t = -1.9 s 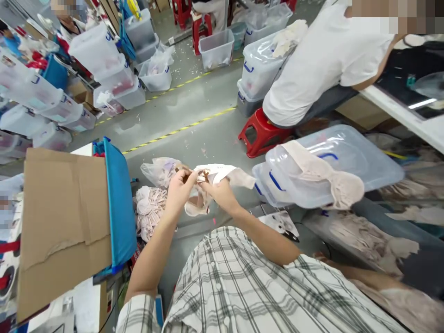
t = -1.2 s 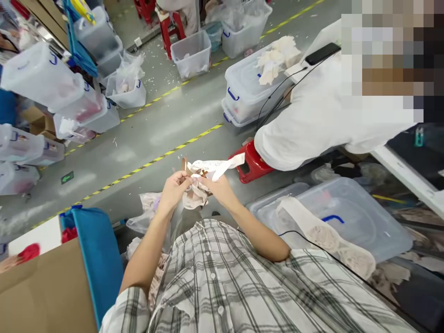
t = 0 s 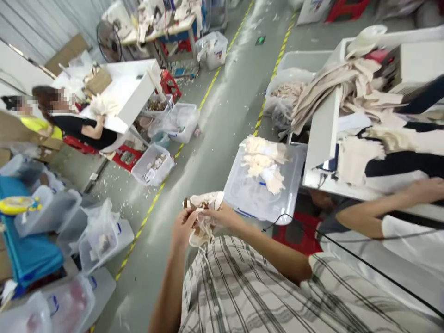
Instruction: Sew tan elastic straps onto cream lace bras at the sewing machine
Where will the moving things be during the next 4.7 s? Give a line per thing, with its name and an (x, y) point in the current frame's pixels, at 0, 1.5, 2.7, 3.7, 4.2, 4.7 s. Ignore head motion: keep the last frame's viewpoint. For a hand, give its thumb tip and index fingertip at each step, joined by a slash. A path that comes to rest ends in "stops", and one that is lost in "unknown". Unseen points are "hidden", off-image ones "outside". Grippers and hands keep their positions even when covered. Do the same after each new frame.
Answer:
cream lace bra with tan straps: (203, 217) (207, 30) outside (161, 21) (163, 32) (159, 39)
left hand: (199, 210)/(199, 213) (202, 36)/(205, 36) outside/(184, 4) (158, 22)/(157, 22) (159, 31)/(158, 33) (158, 40)/(158, 41)
right hand: (201, 210)/(200, 206) (203, 29)/(204, 33) outside (174, 11)/(175, 13) (174, 28)/(174, 27) (173, 31)/(175, 28)

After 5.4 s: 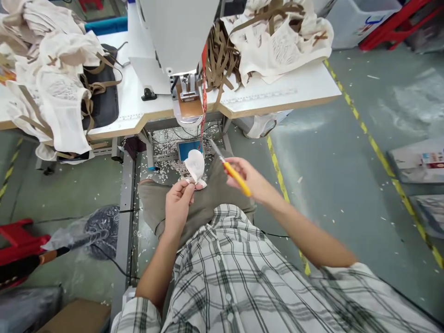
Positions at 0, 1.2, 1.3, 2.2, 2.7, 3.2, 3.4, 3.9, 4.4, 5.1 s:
cream lace bra with tan straps: (196, 167) (217, 169) stops
scissors with red and yellow handles: (231, 170) (226, 186) (226, 186) (225, 185) (224, 186) (230, 182) (225, 184) (223, 184) (221, 185) (224, 185)
left hand: (194, 183)/(194, 183) (207, 182)/(205, 179) (206, 182)/(205, 178) (207, 184)/(206, 181) (208, 185)/(207, 183) (204, 181)/(201, 181) stops
right hand: (223, 182)/(225, 161) (223, 198)/(219, 178) (223, 199)/(219, 178) (219, 194)/(216, 176) (220, 193)/(217, 178) (225, 189)/(224, 172) (222, 192)/(219, 175) (219, 191)/(216, 175) (219, 192)/(214, 177) (221, 192)/(219, 176)

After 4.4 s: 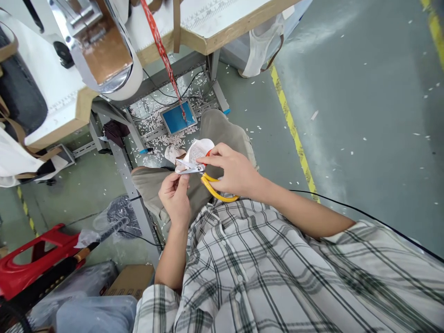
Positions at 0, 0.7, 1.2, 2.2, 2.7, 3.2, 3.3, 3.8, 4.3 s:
cream lace bra with tan straps: (196, 154) (196, 156) (195, 156) (175, 157) (164, 143) (179, 139) (171, 145) (171, 151) (169, 156)
scissors with red and yellow handles: (206, 170) (210, 170) (205, 173) outside outside stops
small dark metal tool on a red cord: (184, 116) (184, 116) (184, 116) (184, 116) (184, 116) (184, 116) (184, 116) (190, 104) hidden
left hand: (186, 175)/(182, 174) (184, 174)/(182, 173) (185, 176)/(182, 175) (161, 179)/(154, 176) (150, 164)/(155, 166) (160, 163)/(164, 164) (154, 164)/(157, 165) (146, 169)/(148, 168) (147, 167)/(149, 167)
right hand: (207, 179)/(197, 162) (208, 180)/(202, 160) (206, 179)/(196, 163) outside (171, 168)/(170, 166) (175, 164)/(177, 168) (186, 146)/(190, 152) (210, 65)/(204, 67) unknown

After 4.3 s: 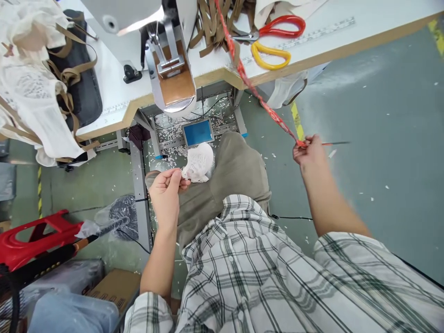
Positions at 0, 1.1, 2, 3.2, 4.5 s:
cream lace bra with tan straps: (199, 164) (214, 154) (207, 159) (211, 156) (209, 162)
small dark metal tool on a red cord: hidden (204, 175) (213, 164) (210, 173) (225, 139)
left hand: (179, 170)/(178, 170) (194, 168)/(192, 166) (189, 169)/(189, 168) (189, 167)/(189, 167) (190, 169)/(192, 169)

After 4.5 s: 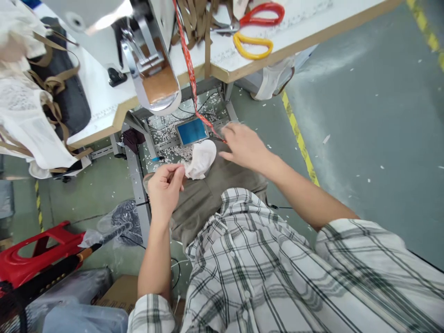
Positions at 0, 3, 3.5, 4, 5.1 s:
cream lace bra with tan straps: (201, 159) (176, 97) (174, 95) (174, 91) (166, 100)
left hand: (183, 168)/(185, 168) (168, 108)/(157, 75) (167, 105)/(156, 72) (168, 106)/(156, 71) (132, 96)/(139, 105)

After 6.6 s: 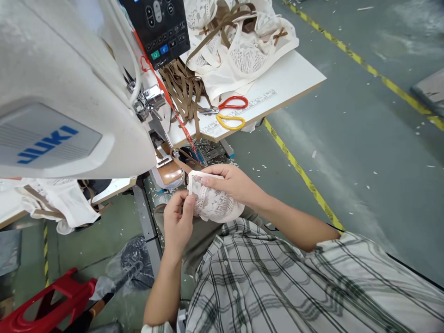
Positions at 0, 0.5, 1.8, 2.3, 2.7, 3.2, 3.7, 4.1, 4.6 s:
cream lace bra with tan straps: (214, 199) (230, 209) (232, 211) (237, 201) (232, 201) (212, 213) (211, 211) (211, 210) (216, 205)
left hand: (191, 195)/(195, 203) (200, 187)/(207, 190) (193, 197)/(200, 196) (198, 191)/(197, 191) (214, 177)/(214, 181) (203, 201)/(205, 199) (202, 201)/(204, 202) (203, 201)/(204, 202) (205, 205)/(204, 209)
right hand: (199, 180)/(193, 180) (214, 199)/(215, 201) (221, 202)/(220, 205) (266, 177)/(263, 179) (241, 187)/(237, 187) (209, 197)/(206, 196) (208, 200)/(205, 198) (208, 200)/(206, 199) (206, 205)/(203, 194)

